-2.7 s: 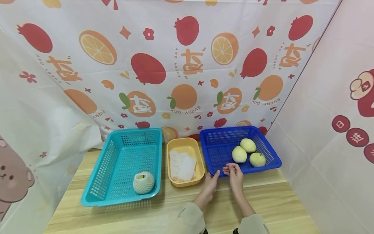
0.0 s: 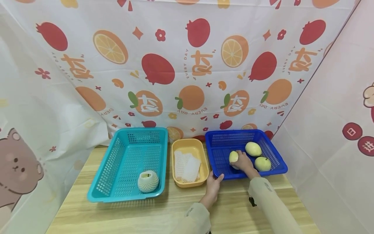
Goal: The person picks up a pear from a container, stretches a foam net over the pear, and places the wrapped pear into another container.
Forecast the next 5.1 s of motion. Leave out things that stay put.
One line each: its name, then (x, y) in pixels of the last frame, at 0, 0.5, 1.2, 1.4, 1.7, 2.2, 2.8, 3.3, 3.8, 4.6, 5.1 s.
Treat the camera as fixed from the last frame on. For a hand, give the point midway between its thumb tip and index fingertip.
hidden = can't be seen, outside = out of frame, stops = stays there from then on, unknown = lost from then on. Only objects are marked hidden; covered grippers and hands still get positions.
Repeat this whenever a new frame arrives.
yellow pear: (235, 159) (229, 156) (222, 158) (216, 162) (210, 168) (204, 178) (196, 190) (194, 197) (193, 202) stops
left hand: (210, 172) (210, 173) (201, 175) (194, 170) (192, 168) (190, 176) (184, 187) (184, 196) (185, 202) (174, 191) (166, 178)
right hand: (225, 158) (218, 155) (210, 156) (205, 160) (198, 165) (193, 176) (187, 189) (185, 197) (182, 202) (186, 200) (188, 181)

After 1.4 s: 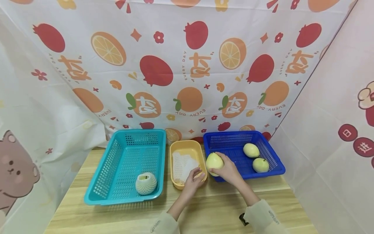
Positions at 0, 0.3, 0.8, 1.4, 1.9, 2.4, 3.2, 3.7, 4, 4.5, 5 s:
yellow pear: (214, 164) (209, 169) (202, 180) (195, 192) (192, 199) (191, 203) stops
left hand: (193, 171) (190, 170) (188, 177) (183, 189) (183, 198) (183, 204) (172, 192) (164, 180) stops
right hand: (203, 161) (197, 167) (191, 178) (186, 190) (183, 199) (181, 204) (184, 201) (186, 182) (185, 173) (181, 173) (185, 168)

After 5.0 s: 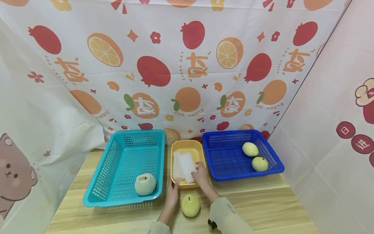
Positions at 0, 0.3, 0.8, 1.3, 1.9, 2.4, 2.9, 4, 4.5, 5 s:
white foam net sleeve: (188, 168) (188, 164) (190, 163) (191, 165) (190, 171) (189, 182) (195, 190) (194, 196) (193, 195) (192, 200)
left hand: (164, 180) (164, 180) (164, 181) (165, 183) (165, 194) (182, 191) (181, 192) (174, 189) (174, 189) (173, 194)
right hand: (184, 168) (184, 169) (185, 169) (187, 171) (186, 176) (184, 183) (183, 184) (186, 190) (188, 184) (188, 190)

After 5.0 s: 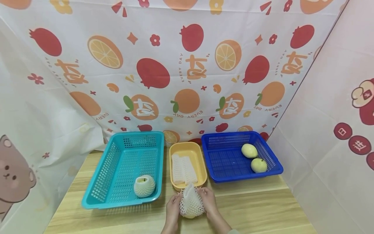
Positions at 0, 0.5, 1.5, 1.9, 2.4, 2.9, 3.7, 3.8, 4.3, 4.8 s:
yellow pear: (190, 207) (190, 207) (190, 207) (190, 207) (190, 207) (190, 205) (191, 200) (192, 195) (192, 180) (192, 180)
white foam net sleeve: (191, 201) (190, 204) (190, 208) (190, 209) (190, 209) (190, 207) (191, 203) (192, 198) (193, 184) (192, 183)
left hand: (172, 196) (169, 197) (168, 202) (168, 203) (166, 205) (178, 206) (181, 200) (180, 195) (180, 179) (178, 178)
right hand: (187, 192) (187, 193) (190, 198) (190, 199) (192, 196) (185, 202) (184, 200) (186, 195) (188, 180) (187, 181)

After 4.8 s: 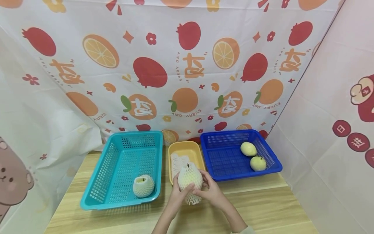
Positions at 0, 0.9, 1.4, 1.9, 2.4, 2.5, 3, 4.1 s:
yellow pear: (191, 180) (191, 182) (190, 183) (191, 186) (198, 191) (197, 191) (196, 195) (192, 190)
white foam net sleeve: (191, 183) (191, 184) (190, 185) (191, 188) (198, 193) (197, 194) (197, 197) (192, 191)
left hand: (177, 178) (177, 182) (177, 184) (179, 187) (184, 193) (184, 193) (181, 196) (178, 191)
right hand: (186, 181) (188, 180) (190, 180) (188, 180) (188, 185) (188, 186) (189, 188) (186, 185)

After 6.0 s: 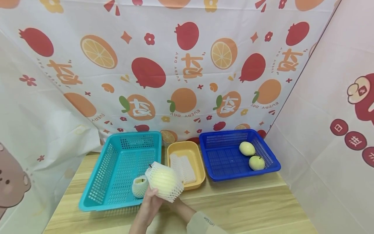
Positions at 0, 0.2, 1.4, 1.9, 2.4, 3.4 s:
yellow pear: (164, 181) (147, 176) (119, 180) (122, 187) (121, 187) (120, 190)
white foam net sleeve: (164, 182) (147, 176) (119, 181) (122, 188) (121, 188) (120, 190)
left hand: (149, 180) (133, 174) (106, 182) (108, 188) (110, 184) (160, 184)

